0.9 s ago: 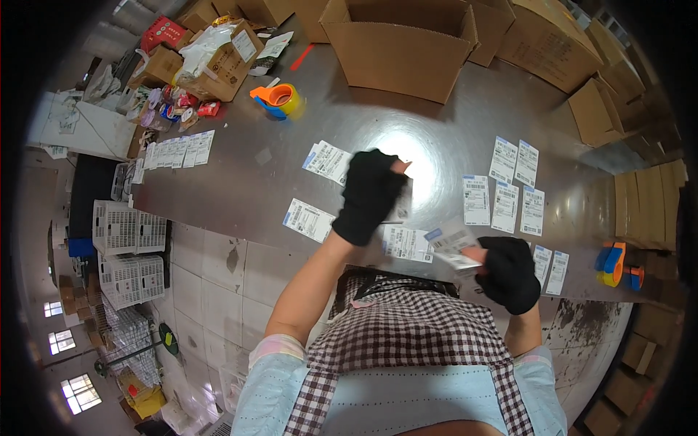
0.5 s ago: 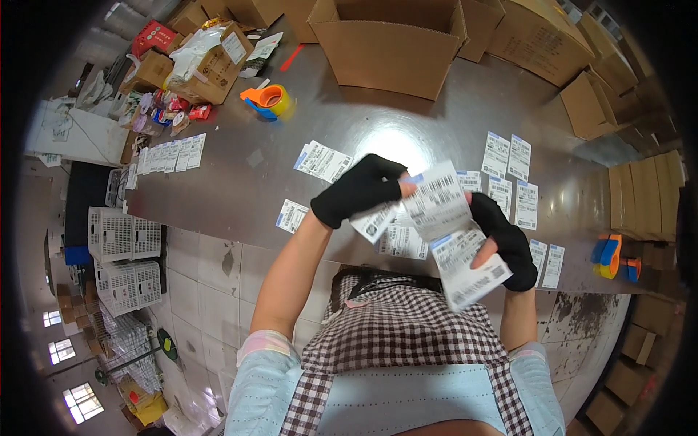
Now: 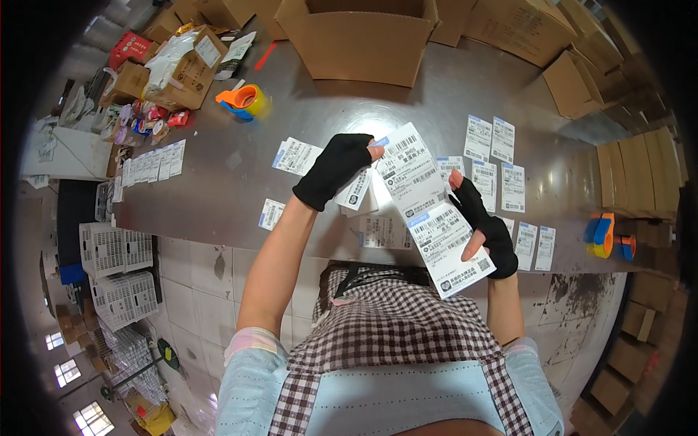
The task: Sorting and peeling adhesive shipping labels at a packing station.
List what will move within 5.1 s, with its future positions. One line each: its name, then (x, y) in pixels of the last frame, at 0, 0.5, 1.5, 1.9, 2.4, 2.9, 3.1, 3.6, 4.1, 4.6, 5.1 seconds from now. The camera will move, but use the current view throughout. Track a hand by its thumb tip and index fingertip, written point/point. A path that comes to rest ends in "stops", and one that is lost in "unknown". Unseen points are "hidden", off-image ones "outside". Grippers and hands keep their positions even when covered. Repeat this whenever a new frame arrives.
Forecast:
long folded strip of shipping labels: (361, 201) (368, 204) (392, 202) (393, 201) (386, 197) (390, 198) (392, 199) (384, 185) (385, 203) (378, 216) (367, 207)
short two-label shipping slip: (430, 211) (436, 215) (447, 237) (444, 249) (526, 282) (488, 261) (469, 237) (473, 234) stops
left hand: (383, 149)/(379, 162) (393, 157)/(386, 169) (391, 196)/(371, 195) (390, 189)/(373, 191) (373, 183)/(362, 183) (379, 187)/(365, 195) (382, 191)/(370, 196) (426, 268)/(410, 241) (337, 204)/(345, 211) (346, 204)/(366, 197) (342, 182)/(360, 165)
right hand: (466, 253)/(465, 252) (465, 259)/(468, 260) (440, 252)/(445, 226) (443, 266)/(444, 259) (529, 291)/(538, 281) (497, 268)/(510, 250) (470, 244)/(486, 226) (405, 230)/(384, 231) (408, 212)/(390, 189) (401, 217)/(385, 199) (395, 242)/(385, 216)

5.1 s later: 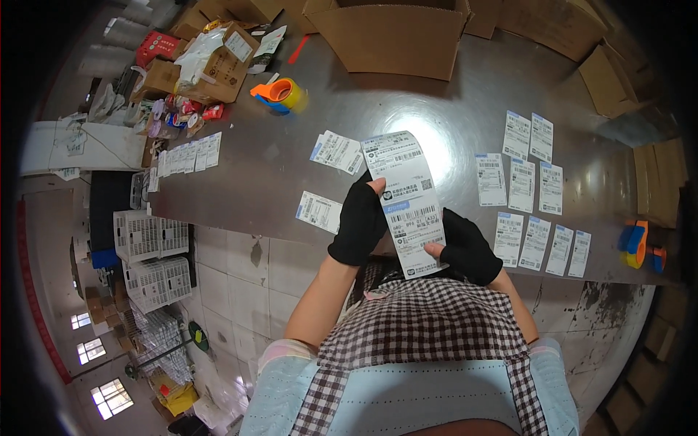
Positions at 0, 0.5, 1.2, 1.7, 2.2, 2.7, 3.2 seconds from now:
long folded strip of shipping labels: (406, 204) (394, 191) (410, 193) (400, 193) (404, 196) (412, 207) (423, 211)
left hand: (381, 178)/(399, 161) (373, 168)/(398, 156) (397, 201)/(405, 183) (374, 184)/(396, 174) (375, 182)/(397, 172) (389, 188)/(400, 170) (389, 191)/(412, 180)
right hand: (432, 240)/(423, 214) (436, 244)/(431, 230) (442, 226)/(439, 211) (431, 236)/(429, 224) (442, 239)/(438, 226) (441, 258)/(440, 241) (434, 217)/(431, 205)

